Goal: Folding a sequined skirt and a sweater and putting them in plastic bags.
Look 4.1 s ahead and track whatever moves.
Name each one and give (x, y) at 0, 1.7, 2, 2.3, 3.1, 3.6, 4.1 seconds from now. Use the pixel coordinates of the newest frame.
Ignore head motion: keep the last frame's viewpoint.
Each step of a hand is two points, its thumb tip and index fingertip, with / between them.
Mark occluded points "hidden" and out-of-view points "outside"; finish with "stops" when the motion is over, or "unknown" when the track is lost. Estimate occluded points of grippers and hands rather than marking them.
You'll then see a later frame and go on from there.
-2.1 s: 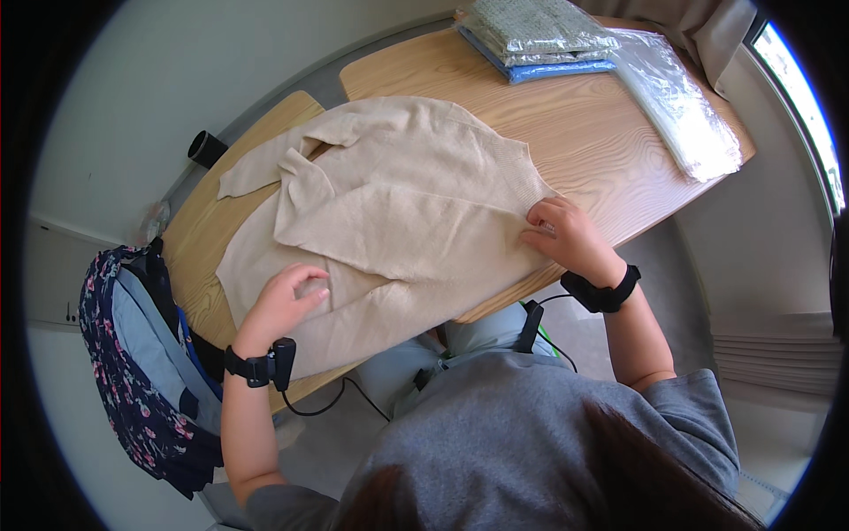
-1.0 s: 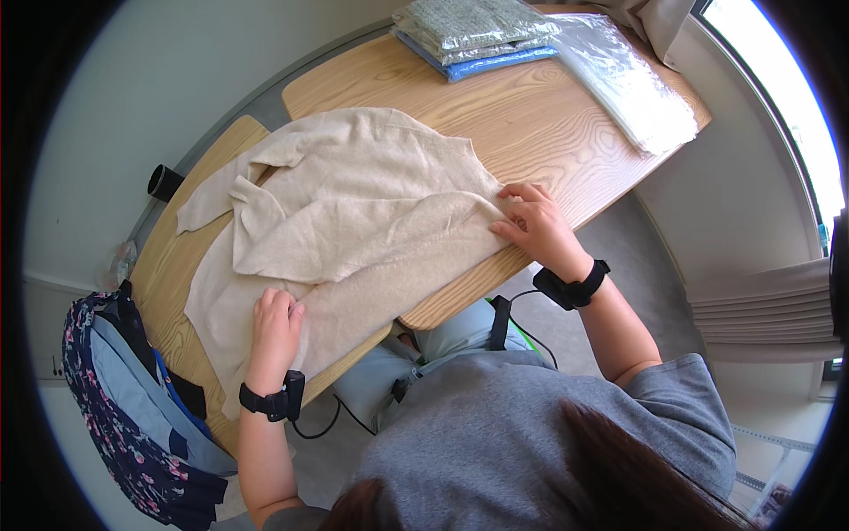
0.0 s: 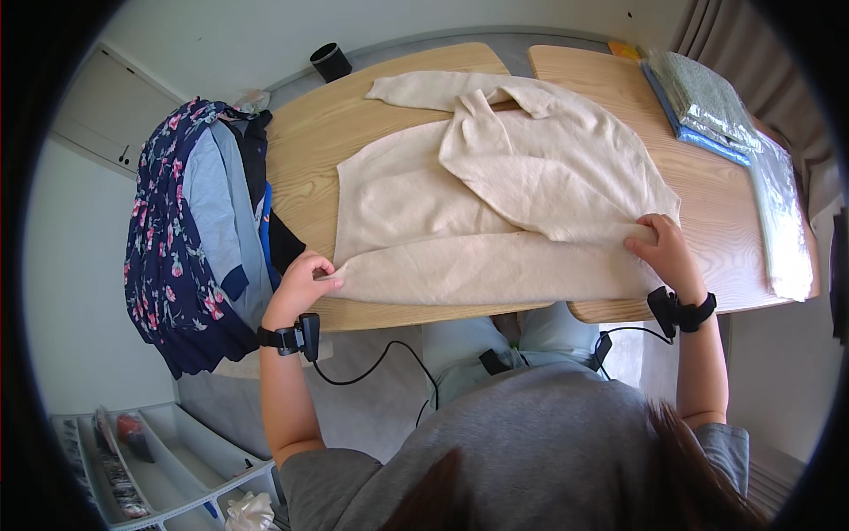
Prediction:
cream knit sweater: (511, 206) (571, 205) (576, 204) (574, 197) (582, 202) (558, 203) (520, 203)
left hand: (336, 282)/(329, 271) (480, 170)/(490, 145) (484, 184)/(491, 156) (482, 154)/(486, 135) (420, 100)/(419, 95) (319, 263)/(323, 255) (321, 270)/(328, 267)
right hand: (634, 243)/(645, 225) (687, 268)/(677, 266) (692, 267)/(676, 268) (666, 284)/(675, 284) (665, 284)/(677, 279) (672, 286)/(680, 280) (679, 283)/(684, 278)

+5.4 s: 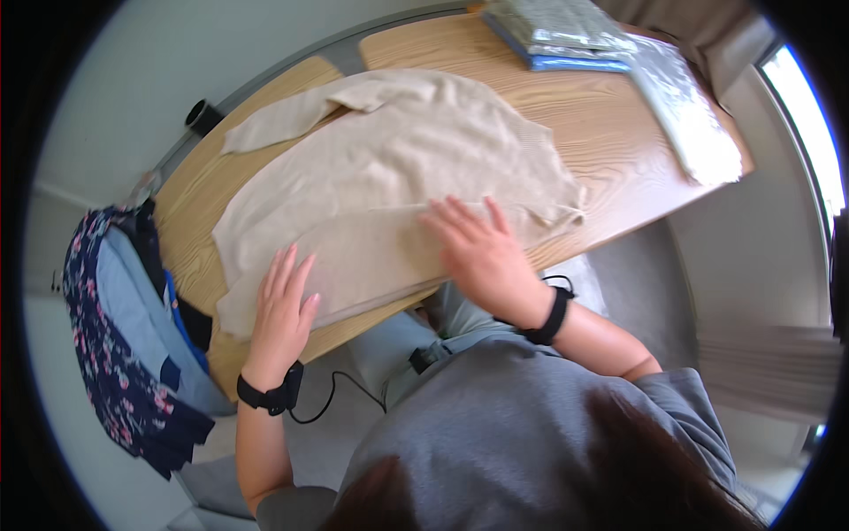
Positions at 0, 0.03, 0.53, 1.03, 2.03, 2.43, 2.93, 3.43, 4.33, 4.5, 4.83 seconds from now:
cream knit sweater: (391, 192) (395, 193) (406, 193) (365, 187) (375, 202) (371, 233) (395, 230) (397, 231) (425, 218) (427, 220) (414, 225)
left hand: (306, 300)/(301, 261) (316, 299)/(310, 256) (299, 320)/(278, 276) (185, 300)/(177, 271) (229, 250)/(230, 239) (223, 283)/(228, 276) (231, 253)/(244, 232) (384, 210)/(401, 205) (394, 418)/(418, 416) (377, 411)/(389, 407) (245, 288)/(239, 279)
right hand: (467, 246)/(451, 213) (445, 253)/(431, 220) (528, 223)/(529, 189) (558, 52)/(543, 11) (374, 48)/(384, 47) (471, 103)/(473, 108) (448, 118)/(444, 127) (493, 194)/(455, 183) (512, 116)/(493, 112) (516, 119)/(504, 121) (512, 119)/(502, 117)

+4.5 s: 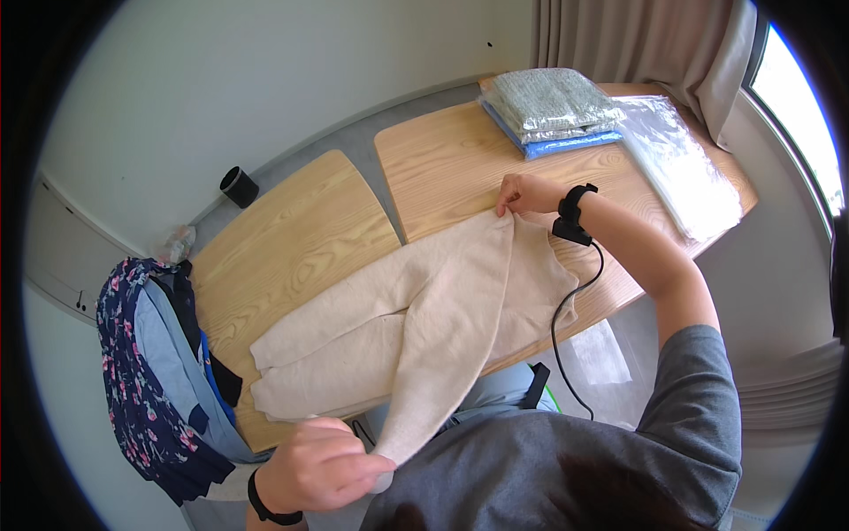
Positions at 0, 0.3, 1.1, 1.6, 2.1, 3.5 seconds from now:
cream knit sweater: (424, 316) (419, 316) (405, 323) (406, 321) (403, 322) (428, 311)
left hand: (371, 469)/(378, 466) (271, 361)/(266, 353) (249, 351)/(246, 342) (253, 359)/(249, 347) (257, 359)/(245, 342) (329, 377)/(318, 328)
right hand: (510, 209)/(499, 213) (507, 210)/(498, 208) (507, 211)/(513, 205) (509, 210)/(514, 206) (515, 210)/(519, 204) (627, 192)/(611, 179)

